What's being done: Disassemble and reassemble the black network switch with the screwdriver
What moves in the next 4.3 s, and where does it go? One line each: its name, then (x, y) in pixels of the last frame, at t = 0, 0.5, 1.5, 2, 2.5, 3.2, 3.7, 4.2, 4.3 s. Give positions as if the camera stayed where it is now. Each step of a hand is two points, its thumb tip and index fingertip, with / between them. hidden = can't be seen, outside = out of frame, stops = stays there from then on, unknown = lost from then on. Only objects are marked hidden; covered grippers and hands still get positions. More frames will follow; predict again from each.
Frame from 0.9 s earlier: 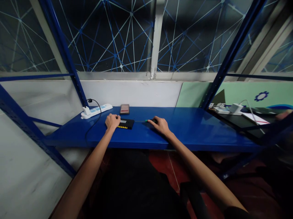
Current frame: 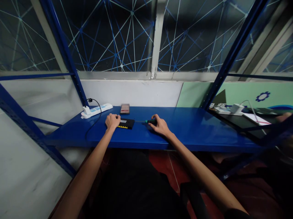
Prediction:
left hand: (119, 115)/(118, 117) (119, 115)/(118, 117) (119, 115)/(118, 117) (122, 114)/(118, 118) (122, 115)/(119, 118) (119, 115)/(117, 118) (126, 116)/(126, 118) (130, 119)/(129, 117) (130, 119)/(129, 117)
right hand: (149, 123)/(151, 120) (148, 121)/(151, 120) (148, 121)/(152, 126) (148, 123)/(150, 123) (148, 120)/(152, 126) (146, 119)/(150, 123) stops

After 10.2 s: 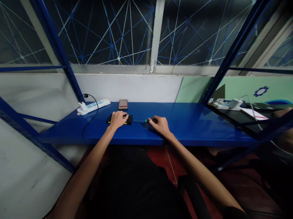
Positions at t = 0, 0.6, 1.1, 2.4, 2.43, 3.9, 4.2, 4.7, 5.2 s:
right hand: (149, 119)/(153, 124) (148, 120)/(152, 125) (149, 124)/(151, 121) (149, 123)/(152, 121) (148, 123)/(152, 121) (148, 122)/(153, 127) (148, 125)/(152, 123) stops

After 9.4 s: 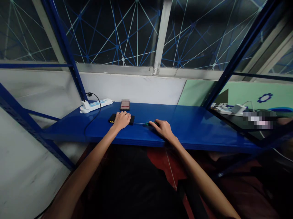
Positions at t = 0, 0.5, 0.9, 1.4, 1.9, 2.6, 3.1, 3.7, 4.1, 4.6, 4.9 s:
right hand: (150, 122)/(155, 128) (149, 124)/(153, 125) (147, 127)/(151, 123) (148, 124)/(153, 129) (154, 119)/(157, 126) (151, 122)/(155, 128) (151, 122)/(155, 128) (151, 125)/(153, 122) (149, 122)/(152, 127) stops

